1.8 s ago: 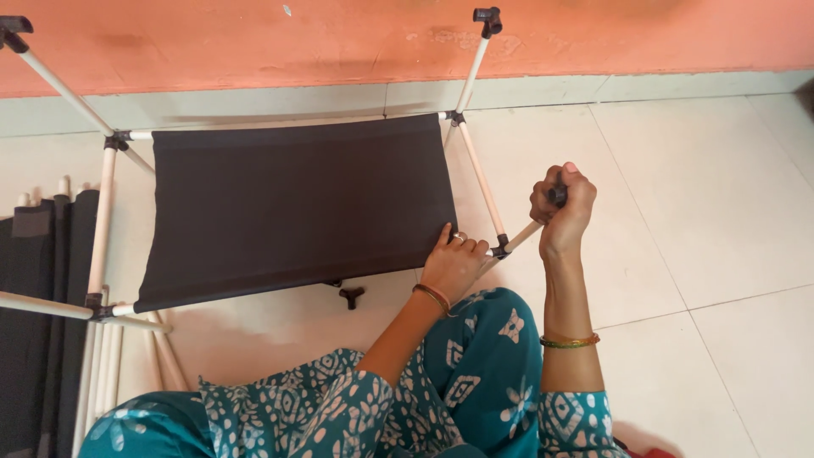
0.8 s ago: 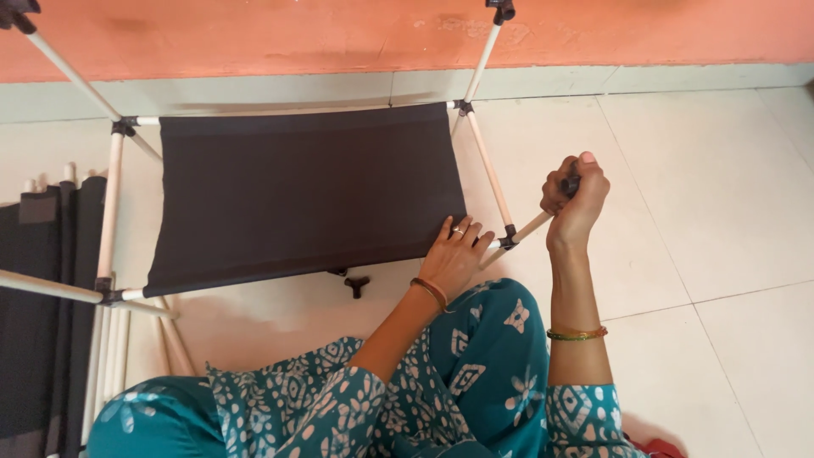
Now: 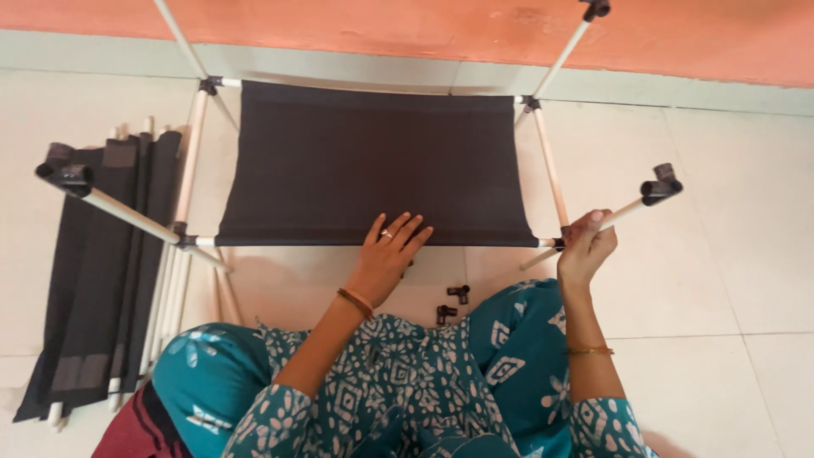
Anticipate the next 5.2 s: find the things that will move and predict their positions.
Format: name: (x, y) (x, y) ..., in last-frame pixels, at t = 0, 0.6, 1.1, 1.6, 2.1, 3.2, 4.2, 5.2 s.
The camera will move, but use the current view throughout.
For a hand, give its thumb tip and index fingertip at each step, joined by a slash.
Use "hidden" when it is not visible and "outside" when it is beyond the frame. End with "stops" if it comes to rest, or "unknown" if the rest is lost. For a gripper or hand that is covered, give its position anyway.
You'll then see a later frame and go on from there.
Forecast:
white plastic rod: hidden hidden hidden hidden hidden hidden (64, 325) (320, 215)
left hand: (402, 249)/(428, 226) (351, 253)/(375, 227) (348, 261)/(372, 228) (244, 280)/(245, 264) (130, 334)/(130, 332) (163, 333)/(158, 305) (96, 333)/(84, 345) (245, 220)/(241, 207)
right hand: (602, 211)/(582, 229) (585, 217)/(575, 223) (511, 275)/(543, 260) (467, 276)/(476, 253) (471, 278)/(477, 254) (476, 269)/(480, 242) (475, 267)/(477, 241) (344, 250)/(325, 253)

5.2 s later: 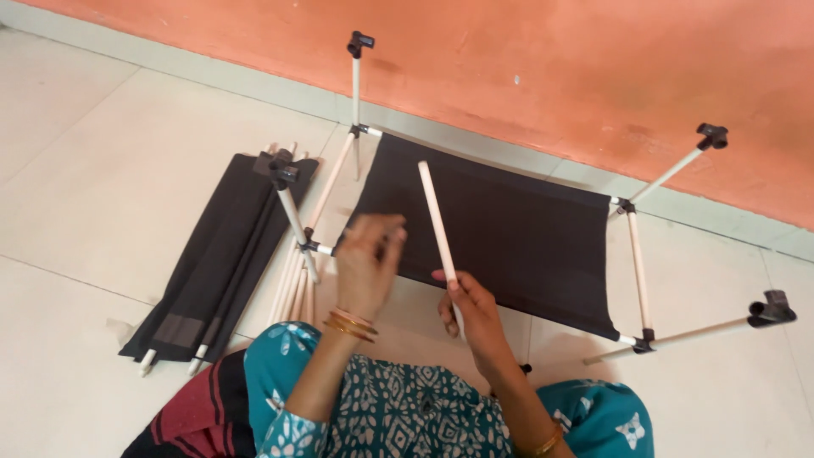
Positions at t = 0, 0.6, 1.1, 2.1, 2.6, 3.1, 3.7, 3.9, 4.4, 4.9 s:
white plastic rod: (441, 247) (369, 134) (355, 118) (325, 100) (324, 103) (325, 103) (323, 104) (327, 105) (335, 109) (333, 109)
left hand: (400, 232)/(399, 222) (301, 151)/(276, 149) (301, 160)/(283, 150) (302, 170)/(282, 163) (299, 167)/(284, 156) (303, 160)/(286, 148) (314, 164)/(291, 147) (315, 164)/(293, 145) (323, 150)/(316, 140) (305, 138)/(318, 155)
right hand: (454, 280)/(434, 279) (380, 150)/(364, 162) (362, 125)/(349, 136) (317, 98)/(309, 122) (312, 105)/(306, 131) (309, 106)/(310, 138) (328, 72)/(358, 51) (338, 64)/(368, 33) (353, 55)/(366, 28) (356, 52)/(365, 33)

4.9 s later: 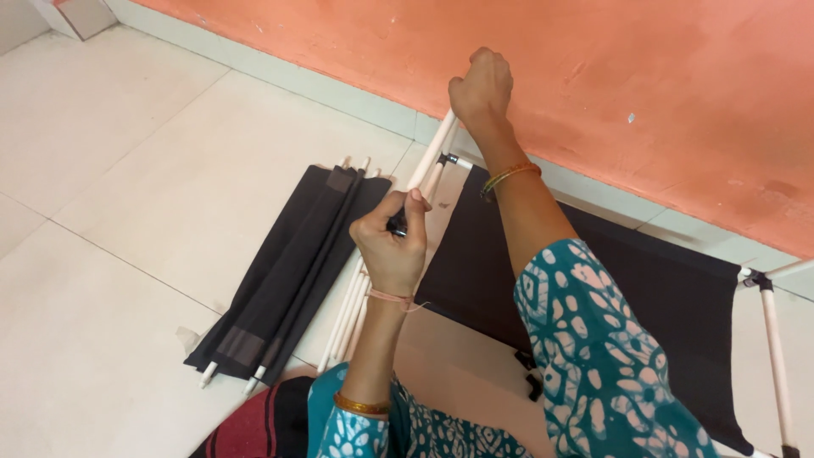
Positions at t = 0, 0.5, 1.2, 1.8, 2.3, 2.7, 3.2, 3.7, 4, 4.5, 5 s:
white plastic rod: (436, 145) (437, 144) (439, 143) (430, 136) (429, 141) (422, 140) (419, 138) (418, 136) (419, 128) stops
left hand: (415, 186)/(424, 205) (422, 192)/(411, 228) (419, 195)/(409, 231) (399, 191)/(408, 218) (389, 202)/(413, 207) (376, 198)/(402, 206) (368, 196)/(397, 199) (399, 180)/(393, 166) (403, 173)/(394, 165) (401, 170)/(394, 160) (400, 168)/(394, 156)
right hand: (464, 81)/(476, 62) (468, 81)/(479, 66) (470, 68)/(480, 66) (485, 208)/(493, 193) (487, 331)/(497, 310) (491, 361)/(496, 328) (499, 361)/(498, 331) (501, 365)/(501, 335) (502, 365)/(500, 336) stops

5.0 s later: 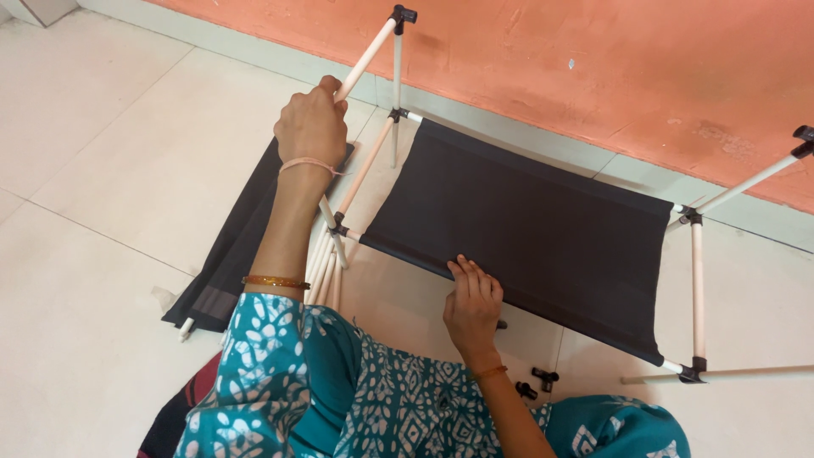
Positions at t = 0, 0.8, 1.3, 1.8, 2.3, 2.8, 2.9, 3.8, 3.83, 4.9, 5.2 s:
white plastic rod: hidden hidden hidden hidden hidden hidden hidden (410, 250) (425, 248) (540, 286) (662, 307)
white plastic rod: hidden hidden hidden hidden hidden hidden hidden (407, 237) (424, 234) (535, 268) (538, 240)
left hand: (340, 103)/(334, 93) (340, 138)/(323, 116) (344, 143)/(321, 115) (290, 250)/(293, 242) (267, 277)/(270, 272) (283, 286)/(271, 280) (278, 284)/(270, 281) (394, 288)/(395, 283) (409, 287)/(410, 284) (512, 283)/(511, 267) (508, 257)/(514, 239)
right hand: (461, 287)/(453, 263) (461, 287)/(455, 261) (462, 286)/(456, 262) (462, 286)/(456, 262) (462, 286)/(456, 262) (462, 289)/(456, 264) (463, 289)/(457, 264) (469, 294)/(468, 272) (471, 296)/(471, 275) (514, 340)/(504, 339) (586, 352)/(573, 352)

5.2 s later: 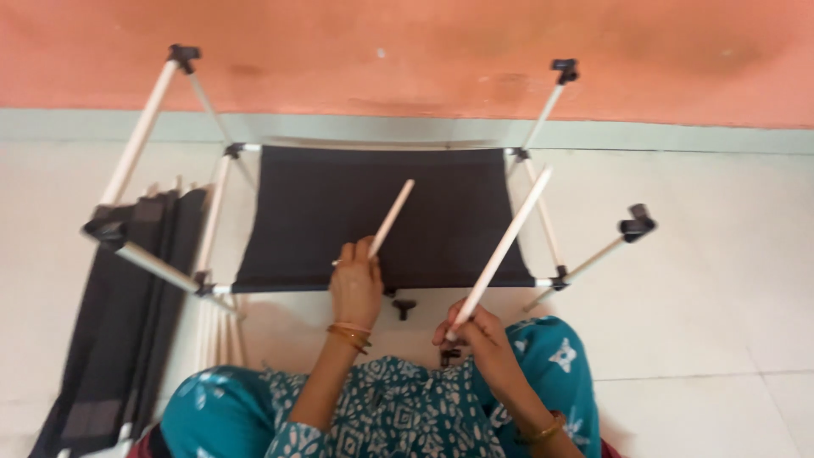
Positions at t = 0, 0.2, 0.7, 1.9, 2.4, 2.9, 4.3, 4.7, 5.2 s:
white plastic rod: (500, 253) (511, 204) (692, 148) (625, 156) (636, 127) (666, 118) (638, 129) (628, 126) (605, 146)
white plastic rod: (382, 235) (389, 224) (367, 217) stops
black plastic corner connector: (637, 224) (637, 224) (637, 224) (624, 230) (626, 235) (620, 229) (620, 236) (628, 230) (629, 230)
left hand: (372, 258)/(371, 239) (370, 258)/(374, 232) (511, 245)/(505, 215) (620, 254)/(625, 239) (622, 256)/(620, 247) (618, 250)/(620, 224) (619, 253)/(626, 234) (626, 253)/(625, 239) (624, 254)/(623, 240)
right hand: (458, 317)/(449, 322) (531, 290)/(513, 315) (684, 206)/(656, 226) (638, 223)/(614, 216) (602, 197)/(624, 224) (612, 191)/(617, 210) (632, 195)/(618, 219) (646, 185)/(621, 208) (628, 169)/(613, 192)

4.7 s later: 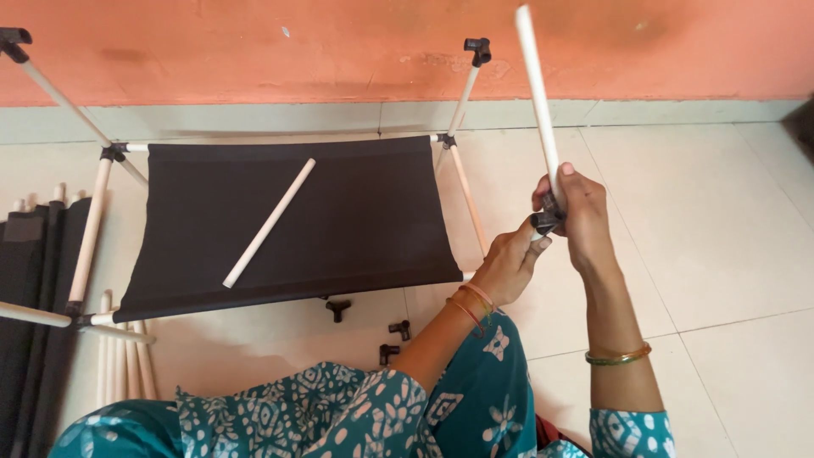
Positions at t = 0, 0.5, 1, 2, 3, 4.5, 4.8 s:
white plastic rod: (541, 107) (522, 129) (515, 125) (517, 126) (514, 124) (519, 129) (512, 122)
left hand: (548, 240)/(547, 225) (546, 241)/(545, 227) (546, 240)/(545, 227) (546, 242)/(542, 230) (547, 245)/(539, 238) (567, 237)/(534, 187) (572, 206)/(551, 195)
right hand: (561, 169)/(539, 194) (545, 152)/(533, 177) (540, 149)/(529, 174) (520, 133)/(519, 150) (513, 130)/(513, 145) (495, 91)/(515, 54) (491, 84)/(498, 40)

